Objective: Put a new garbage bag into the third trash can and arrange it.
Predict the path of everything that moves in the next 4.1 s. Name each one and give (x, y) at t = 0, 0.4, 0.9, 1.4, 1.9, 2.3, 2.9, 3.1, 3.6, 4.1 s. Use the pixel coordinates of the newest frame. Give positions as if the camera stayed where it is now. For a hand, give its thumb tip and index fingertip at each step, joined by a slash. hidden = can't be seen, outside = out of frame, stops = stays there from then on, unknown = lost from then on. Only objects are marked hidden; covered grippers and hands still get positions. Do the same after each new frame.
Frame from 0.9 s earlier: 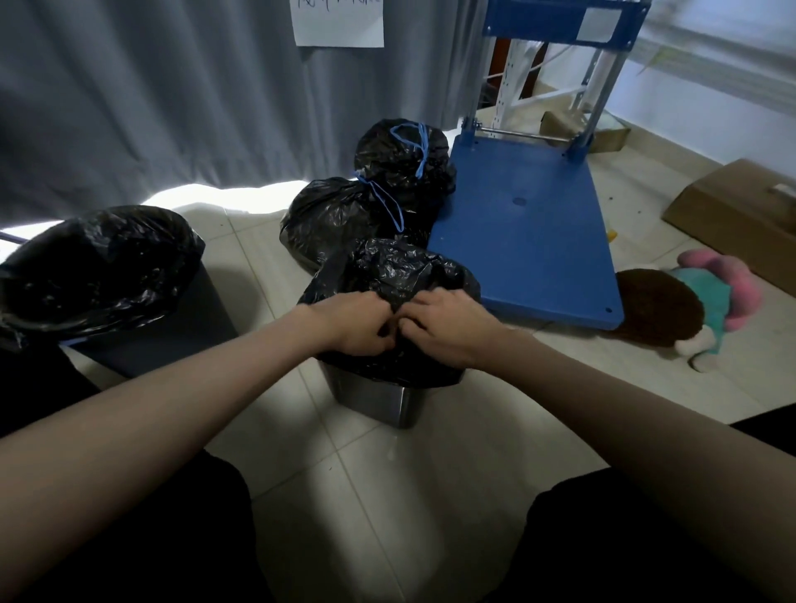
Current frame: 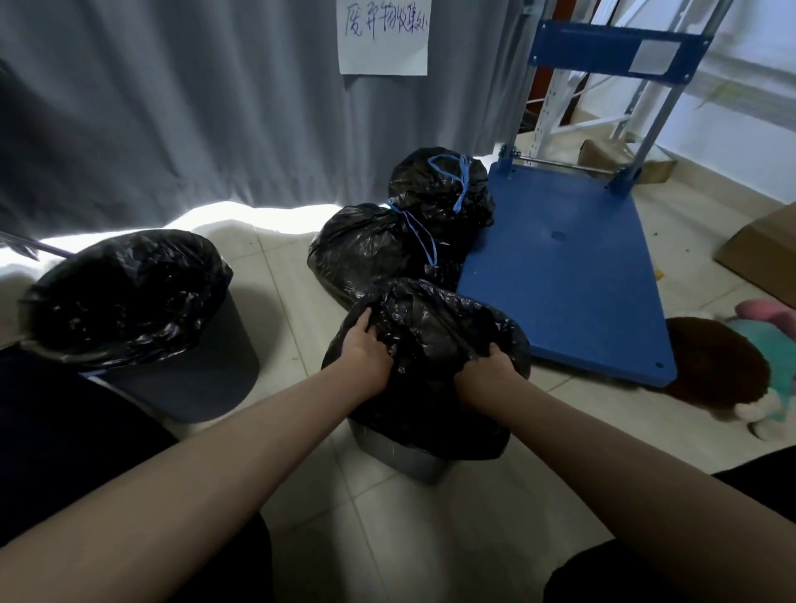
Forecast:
left hand: (383, 372)/(393, 345) (383, 366)/(388, 353) (420, 383)/(443, 353) (410, 397)/(399, 367) (395, 365)/(395, 348) (360, 343)/(366, 336) (381, 380)/(379, 343) (374, 364)/(378, 346) (399, 367)/(404, 331) (422, 369)/(397, 346)
right hand: (460, 391)/(458, 377) (450, 414)/(451, 404) (448, 385)/(456, 362) (442, 412)/(444, 387) (446, 388)/(461, 388) (474, 389)/(485, 363) (458, 392)/(474, 376) (437, 373)/(440, 342) (427, 380)/(434, 359) (433, 379)/(433, 358)

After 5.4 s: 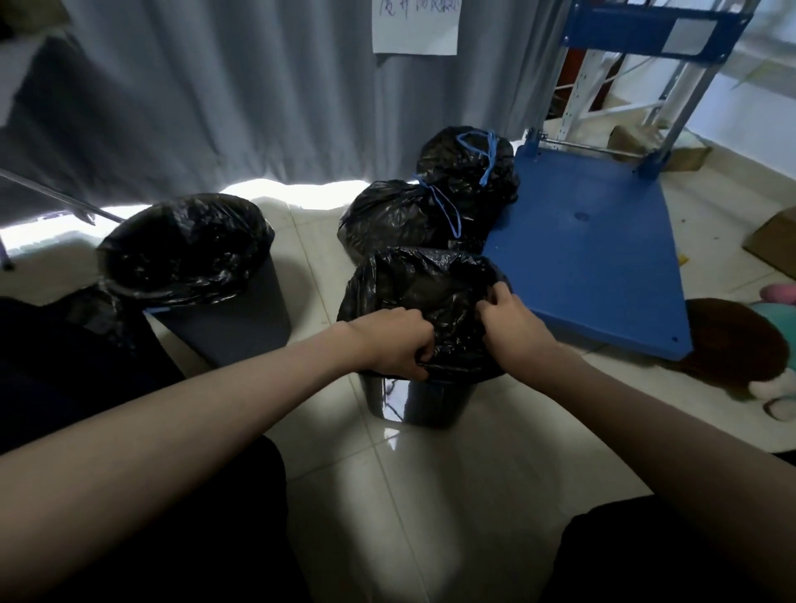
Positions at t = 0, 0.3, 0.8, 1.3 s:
black garbage bag liner: (427, 306) (351, 318) (289, 329) (255, 302)
gray rectangular trash can: (418, 395) (369, 413) (316, 414) (293, 388)
left hand: (424, 372)/(408, 362) (384, 392)/(372, 382) (311, 386)/(258, 328) (288, 346)/(237, 301)
right hand: (490, 330)/(486, 317) (424, 323)/(413, 302) (347, 378)/(327, 302) (306, 343)/(299, 287)

